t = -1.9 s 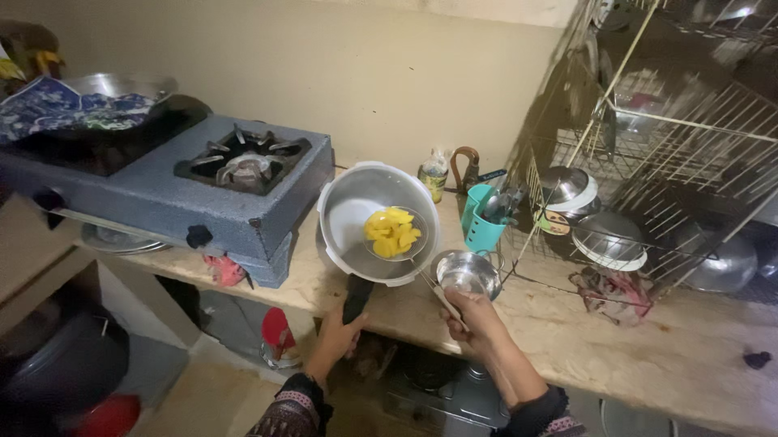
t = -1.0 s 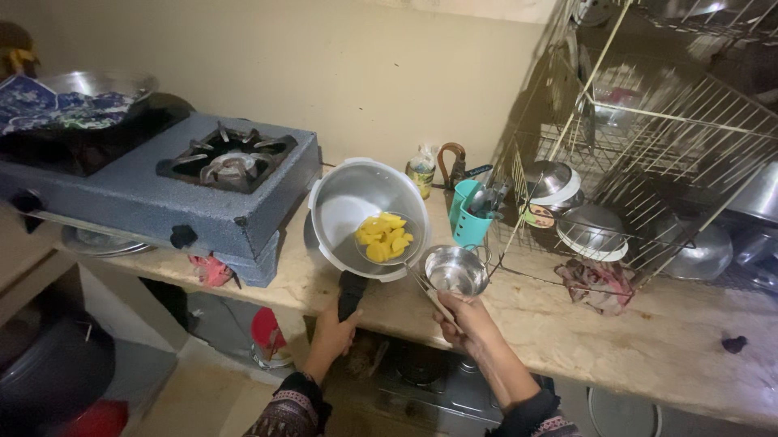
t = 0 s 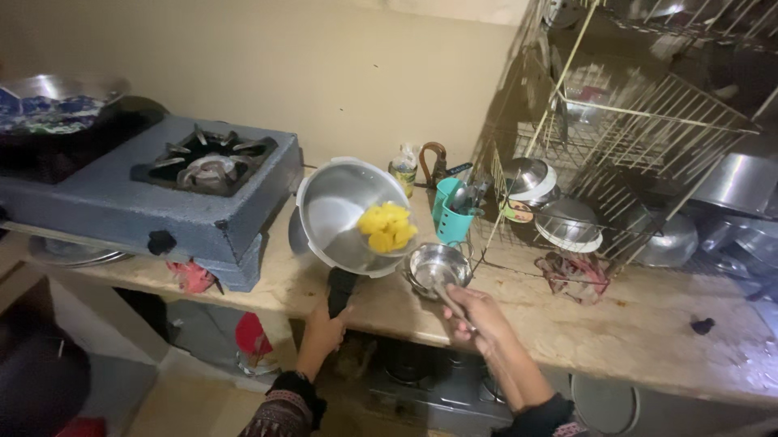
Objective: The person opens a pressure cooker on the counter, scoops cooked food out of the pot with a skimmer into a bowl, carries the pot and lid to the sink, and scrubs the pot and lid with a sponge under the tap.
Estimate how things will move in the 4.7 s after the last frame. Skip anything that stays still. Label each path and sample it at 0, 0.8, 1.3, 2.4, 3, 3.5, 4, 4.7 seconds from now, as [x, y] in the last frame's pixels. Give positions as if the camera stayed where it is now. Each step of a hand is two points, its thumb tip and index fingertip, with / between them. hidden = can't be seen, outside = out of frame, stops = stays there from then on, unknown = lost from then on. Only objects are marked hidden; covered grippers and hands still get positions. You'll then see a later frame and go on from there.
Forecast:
aluminium pressure cooker pot with black handle: [351, 218] [362, 221] [357, 222] [334, 221] [349, 222] [360, 221] [365, 222] [347, 216]
wire skimmer with steel handle: [416, 260] [478, 288] [475, 282] [411, 262] [344, 245] [345, 237] [362, 223] [440, 247]
heap of yellow potato pieces: [387, 227] [456, 259] [440, 270] [429, 273] stops
single small potato piece: hidden [358, 262] [358, 262] [358, 262] [358, 262] [349, 237] [342, 214] [420, 225]
left hand: [350, 309]/[339, 301] [354, 313]/[335, 286] [353, 314]/[333, 291] [334, 315]/[327, 309] [339, 317]/[327, 303] [349, 319]/[338, 308] [354, 317]/[332, 291] [348, 306]/[340, 312]
right hand: [452, 288]/[446, 296] [505, 324]/[498, 325] [497, 322]/[501, 316] [433, 277]/[434, 259] [408, 253]/[404, 247] [395, 248]/[399, 255] [429, 246]/[431, 261] [499, 287]/[493, 285]

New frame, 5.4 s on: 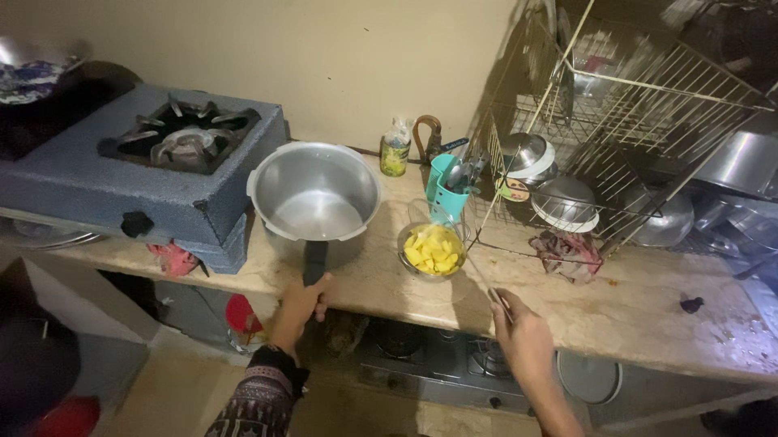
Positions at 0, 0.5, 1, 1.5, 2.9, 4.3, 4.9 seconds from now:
aluminium pressure cooker pot with black handle: [315, 203] [319, 203] [316, 203] [301, 207] [326, 228] outside outside
wire skimmer with steel handle: [466, 256] [451, 174] [336, 203] outside stops
left hand: [329, 278]/[323, 289] [334, 272]/[327, 284] [326, 272]/[320, 284] [303, 272]/[304, 296] [283, 241]/[276, 244] outside outside
right hand: [495, 304]/[501, 291] [476, 246]/[481, 224] [354, 230]/[351, 216] [343, 218]/[359, 206] [390, 255]/[396, 252] outside outside

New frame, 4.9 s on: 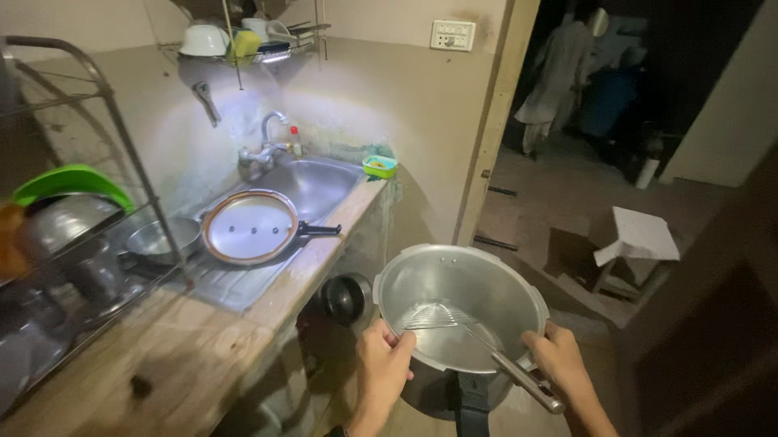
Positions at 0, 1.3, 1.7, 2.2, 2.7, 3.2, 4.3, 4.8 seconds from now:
aluminium pressure cooker pot with black handle: [458, 322] [339, 161] [305, 163] [294, 170] [295, 188] [297, 192] [297, 178] [297, 174]
left hand: [410, 331]/[399, 346] [323, 170]/[321, 179] [293, 171]/[293, 179] [276, 180]/[277, 186] [272, 201]/[271, 203] [274, 203]/[273, 205] [286, 200]/[279, 201] [291, 211]/[283, 204]
right hand: [527, 337]/[528, 337] [372, 167]/[372, 172] [332, 167]/[334, 170] [313, 167]/[316, 173] [316, 189]/[320, 193] [318, 198]/[319, 200] [309, 174]/[310, 163] [265, 206]/[266, 214]

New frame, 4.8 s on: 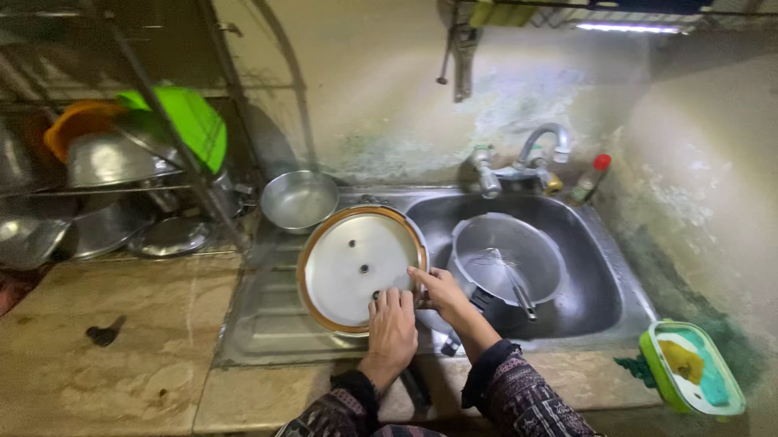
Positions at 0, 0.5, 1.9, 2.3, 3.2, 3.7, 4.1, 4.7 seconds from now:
aluminium pressure cooker pot with black handle: [506, 263] [506, 263] [506, 263] [512, 265] [522, 258] [516, 260] [502, 259] [504, 262]
pressure cooker lid with black handle: [363, 268] [353, 268] [324, 287] stops
orange rubber gasket ring: [362, 269] [351, 268] [322, 286] stops
left hand: [410, 322]/[409, 304] [375, 335]/[377, 319] [463, 242]/[467, 248] [503, 254]/[501, 253] [503, 284]/[502, 282] [482, 295]/[480, 289] [437, 296]/[435, 287] [461, 337]/[454, 320]
right hand: [414, 270]/[413, 277] [395, 290]/[397, 290] [457, 281]/[461, 278] [515, 309]/[521, 295] [543, 296]/[538, 279] [521, 303]/[517, 290] [492, 298]/[498, 281] [527, 294]/[531, 295]

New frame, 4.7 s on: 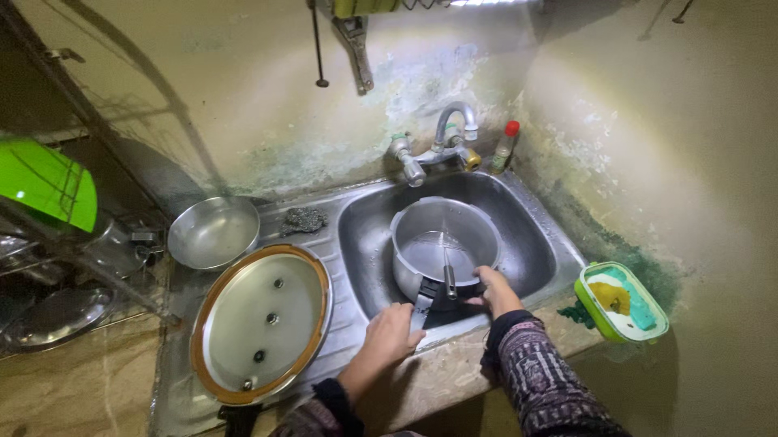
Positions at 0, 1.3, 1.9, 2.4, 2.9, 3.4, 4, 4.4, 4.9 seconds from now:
aluminium pressure cooker pot with black handle: [445, 245] [457, 271] [457, 271] [457, 271] [457, 271] [457, 271] [457, 271] [457, 271] hidden
pressure cooker lid with black handle: [264, 323] [264, 318] [288, 308] [419, 257] [463, 241] [456, 238] stops
orange rubber gasket ring: [261, 323] [263, 318] [286, 309] [419, 255] [463, 240] [457, 237] stops
left hand: [419, 333]/[409, 317] [341, 301]/[335, 287] [286, 336]/[269, 319] [373, 309]/[354, 274] [403, 274]/[397, 257] [403, 274]/[395, 257] [401, 276]/[394, 260] [396, 280]/[388, 264] [436, 285]/[431, 256]
right hand: [472, 268]/[475, 267] [341, 289]/[333, 284] [345, 308]/[345, 307] [462, 286]/[463, 281] [490, 276]/[491, 267] [483, 270]/[486, 264] [489, 265]/[488, 277] [498, 267]/[502, 263] [446, 279]/[447, 274]

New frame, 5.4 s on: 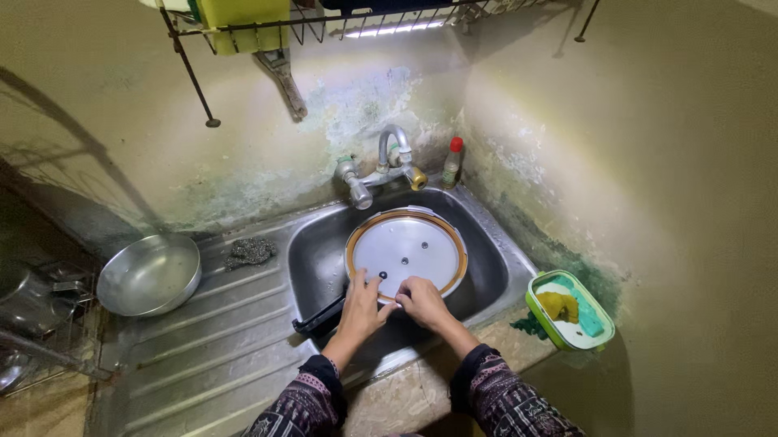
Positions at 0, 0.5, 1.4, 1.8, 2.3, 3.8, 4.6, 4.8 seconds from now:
left hand: [393, 307]/[378, 279] [392, 304]/[374, 276] [391, 307]/[362, 253] [378, 284]/[355, 248] [361, 266]/[352, 248] [385, 279]/[377, 258] [376, 240]/[373, 233] [353, 218]/[348, 219]
right hand: [397, 296]/[400, 295] [399, 292]/[402, 291] [399, 287]/[397, 288] [398, 290]/[396, 288] [430, 280]/[431, 277] [452, 278]/[472, 262] [399, 195]/[388, 213] [387, 175]/[366, 198]

